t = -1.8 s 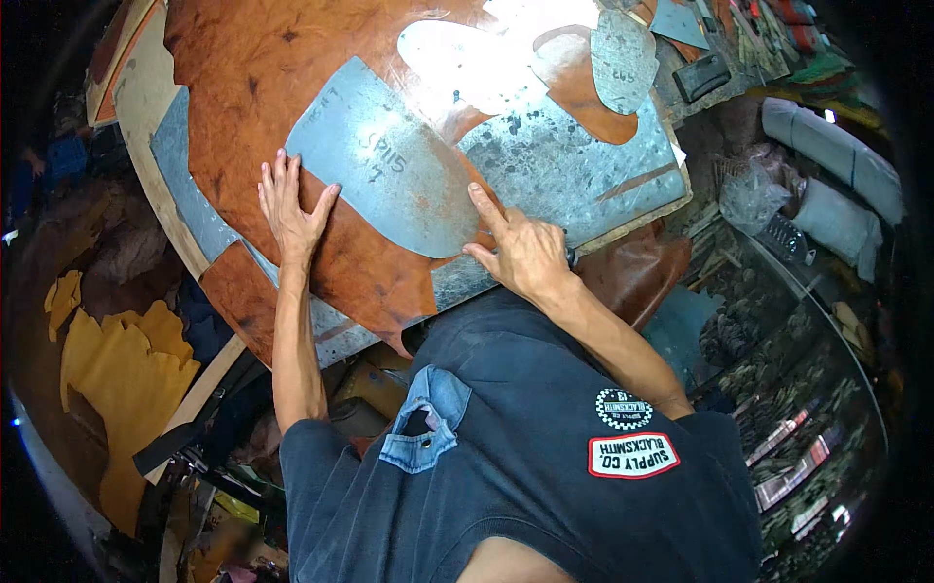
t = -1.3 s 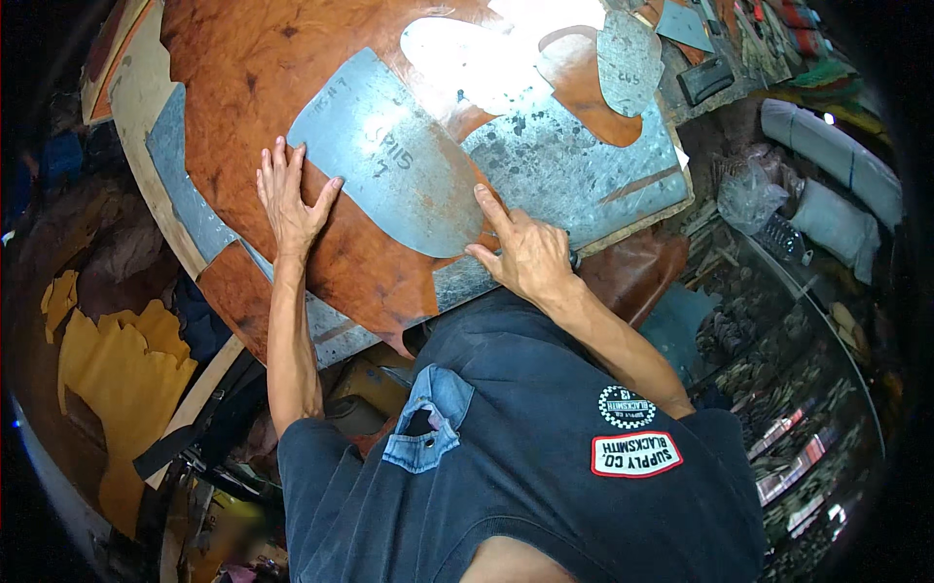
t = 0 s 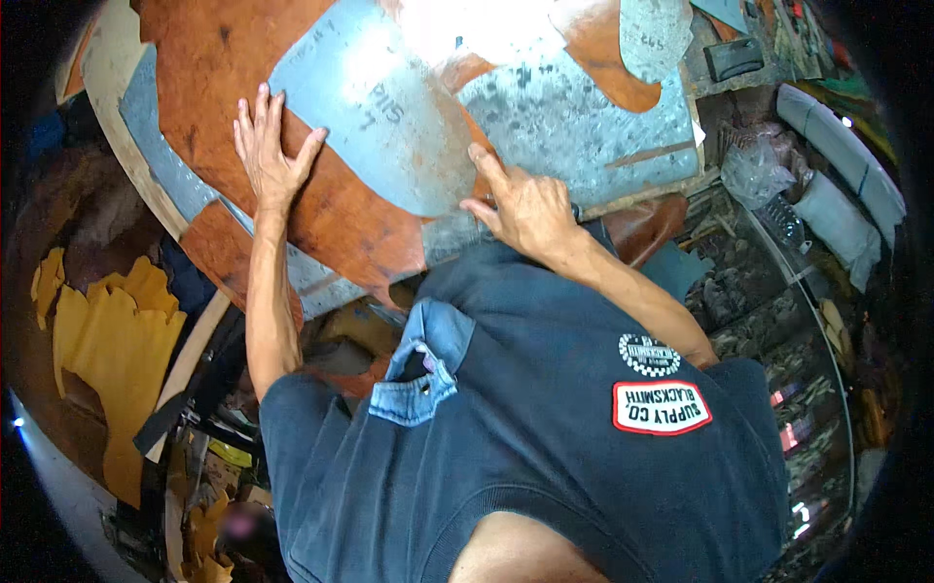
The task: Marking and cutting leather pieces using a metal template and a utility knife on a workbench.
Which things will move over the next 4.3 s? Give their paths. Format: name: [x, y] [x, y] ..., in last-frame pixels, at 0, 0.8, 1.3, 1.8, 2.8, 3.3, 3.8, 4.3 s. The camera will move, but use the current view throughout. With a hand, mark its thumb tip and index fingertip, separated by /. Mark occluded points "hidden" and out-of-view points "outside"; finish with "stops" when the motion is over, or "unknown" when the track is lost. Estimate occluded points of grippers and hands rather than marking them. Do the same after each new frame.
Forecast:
dark-handled utility knife: [575, 213] [570, 214] [539, 236] [335, 117] [304, 80] [305, 86] [331, 121] [376, 172]
right hand: [471, 208]/[478, 148] [471, 208]/[477, 149] [514, 203]/[516, 175] [340, 131]/[332, 107] [304, 87]/[301, 68] [307, 97]/[307, 79] [333, 128]/[341, 114] [385, 182]/[385, 164]

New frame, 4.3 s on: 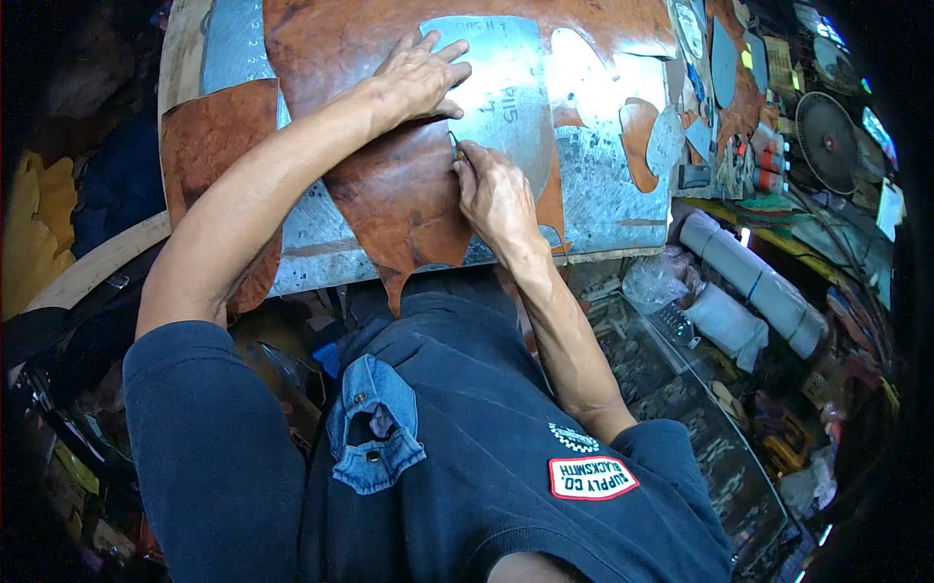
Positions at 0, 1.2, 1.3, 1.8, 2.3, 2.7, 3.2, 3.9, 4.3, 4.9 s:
dark-handled utility knife: [458, 152] [496, 223] [502, 224] [518, 225] [536, 214] [548, 198] [559, 162] [504, 32] [443, 19] [442, 22]
left hand: [452, 109]/[452, 75] [479, 174]/[497, 83] [478, 174]/[496, 84] [474, 176]/[493, 86] [469, 177]/[492, 88] [473, 174]/[477, 98] [467, 179]/[489, 92] [473, 128]/[484, 92] [478, 160]/[471, 66] [480, 161]/[474, 67]
right hand: [466, 163]/[467, 150] [502, 230]/[496, 210] [509, 233]/[502, 214] [531, 231]/[515, 215] [553, 215]/[533, 205] [563, 190]/[542, 189] [579, 151]/[548, 157] [521, 42]/[504, 32] [451, 19]/[431, 13] [457, 19]/[435, 17]

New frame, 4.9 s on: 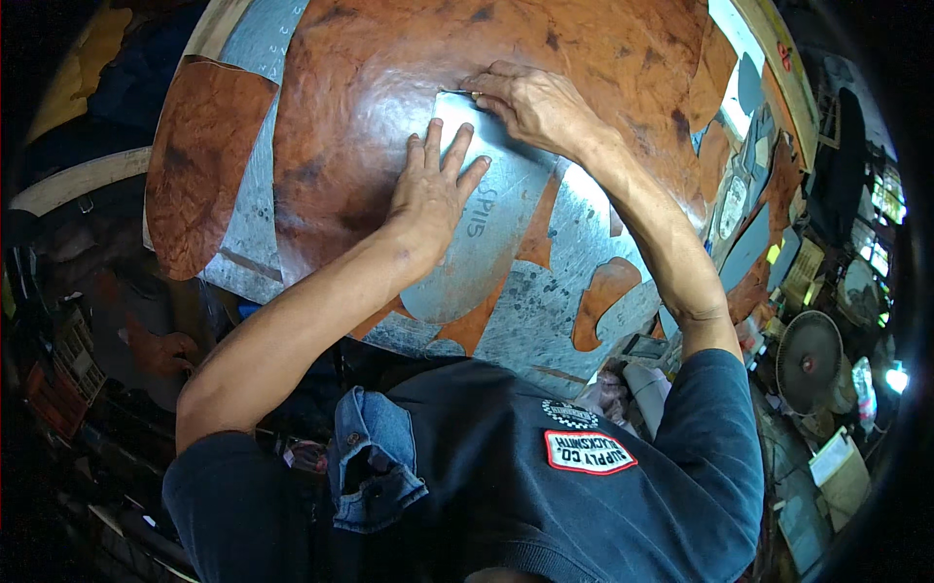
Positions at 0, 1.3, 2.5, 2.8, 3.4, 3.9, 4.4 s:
dark-handled utility knife: [473, 96] [595, 195] [558, 159] [543, 191] [498, 289] [468, 327] [542, 296]
narrow brown leather scrap: hidden hidden hidden hidden hidden [490, 297] [462, 328]
right hand: [489, 101]/[471, 87] [595, 204]/[598, 181] [558, 163]/[567, 150] [544, 199]/[546, 189] [496, 294]/[506, 279] [468, 327]/[473, 316] [521, 291]/[545, 288]

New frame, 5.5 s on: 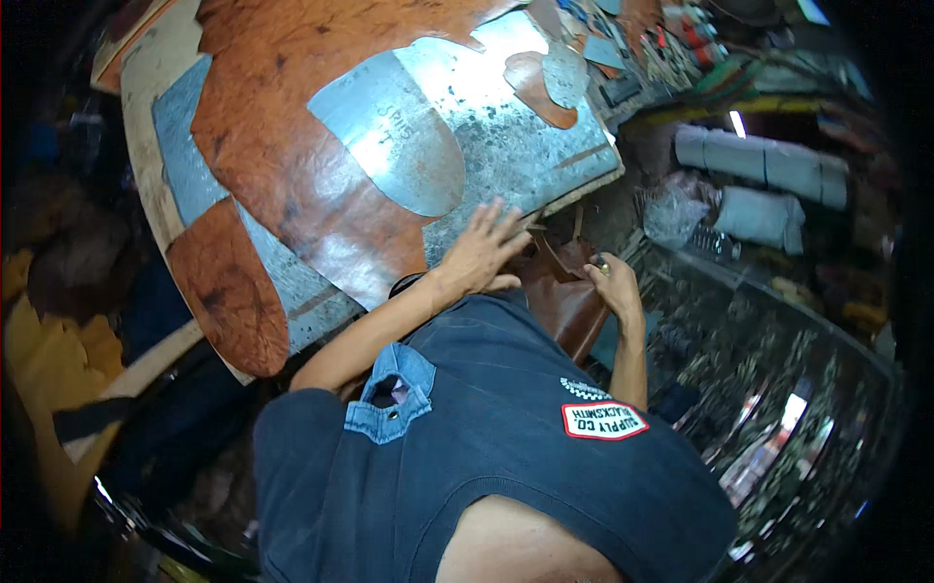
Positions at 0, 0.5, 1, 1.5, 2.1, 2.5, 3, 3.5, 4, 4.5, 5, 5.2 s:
rounded metal template marked SP115: [393, 134] [393, 134] [390, 133] [417, 129] [433, 115] [443, 105] [450, 102] [450, 107] [449, 111] [444, 114] [332, 181] [328, 184]
dark-handled utility knife: [603, 268] [525, 192] [485, 159] [510, 159] [523, 165] [529, 158] [533, 156] [529, 160] [527, 159] [522, 162] [403, 251] [466, 163]
rounded brown leather piece: hidden hidden hidden [443, 206] [233, 278] [236, 283] [242, 283] [245, 277] [143, 160] [160, 155] stops
left hand: [519, 281]/[525, 231] [482, 195]/[464, 169] [452, 195]/[404, 185] [403, 174]/[395, 160] [233, 330]/[217, 317] [240, 326]/[222, 324] [246, 311]/[216, 304] [231, 303]/[221, 297] [121, 194]/[114, 187] [252, 221]/[236, 207] [262, 236]/[257, 227] [264, 225]/[256, 223]
right hand: [587, 264]/[594, 261] [503, 167]/[494, 150] [447, 139]/[444, 131] [479, 132]/[480, 128] [493, 133]/[494, 128] [501, 127]/[504, 122] [504, 125]/[509, 122] [502, 130]/[507, 129] [502, 130]/[506, 126] [500, 130]/[497, 122] [379, 255]/[376, 235] [429, 131]/[424, 129]

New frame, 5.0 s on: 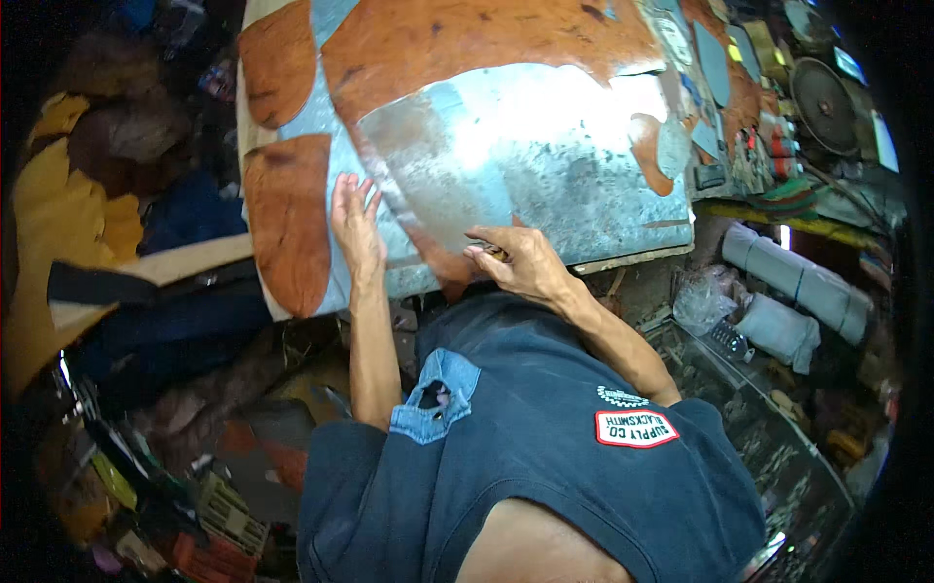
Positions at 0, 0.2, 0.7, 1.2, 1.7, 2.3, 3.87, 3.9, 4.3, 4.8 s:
rounded metal template marked SP115: [435, 163] [426, 164] [426, 164] [426, 164] [426, 164] [455, 134] stops
dark-handled utility knife: [495, 252] [566, 195] [593, 22] outside [550, 145] hidden hidden hidden hidden [581, 251]
large brown leather hide: [460, 32] [460, 32] outside outside [466, 21] [470, 13] stops
left hand: [349, 187]/[342, 177] [354, 178]/[339, 174] [356, 158]/[342, 147] [392, 105]/[373, 92] [411, 67]/[374, 38] [414, 114]/[381, 80] [408, 124]/[385, 95] [408, 125]/[385, 96] [406, 128]/[386, 98] [411, 141]/[384, 100]
right hand: [473, 248]/[473, 228] [546, 154]/[538, 149] [594, 31]/[591, 25] outside [543, 141]/[542, 123] [521, 207]/[525, 166] [508, 224]/[528, 176] stops

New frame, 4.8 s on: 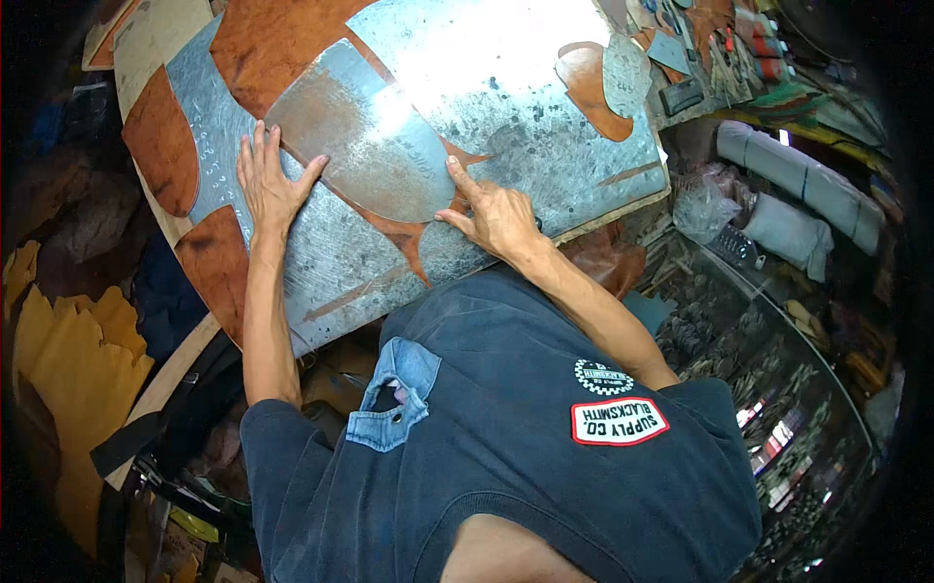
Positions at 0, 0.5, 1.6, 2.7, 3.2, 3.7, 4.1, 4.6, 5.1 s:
dark-handled utility knife: [536, 224] [462, 212] [287, 119] [343, 172] [378, 204] [402, 216] [411, 217] [445, 213] [459, 207]
left hand: [318, 156]/[275, 126] [340, 146]/[319, 122] unknown
right hand: [443, 218]/[451, 155] [465, 225]/[455, 198] [299, 126]/[289, 111] [349, 180]/[346, 162] [390, 212]/[382, 194] [417, 222]/[409, 210] [422, 222]/[410, 209] [461, 216]/[442, 203] [474, 205]/[454, 199]

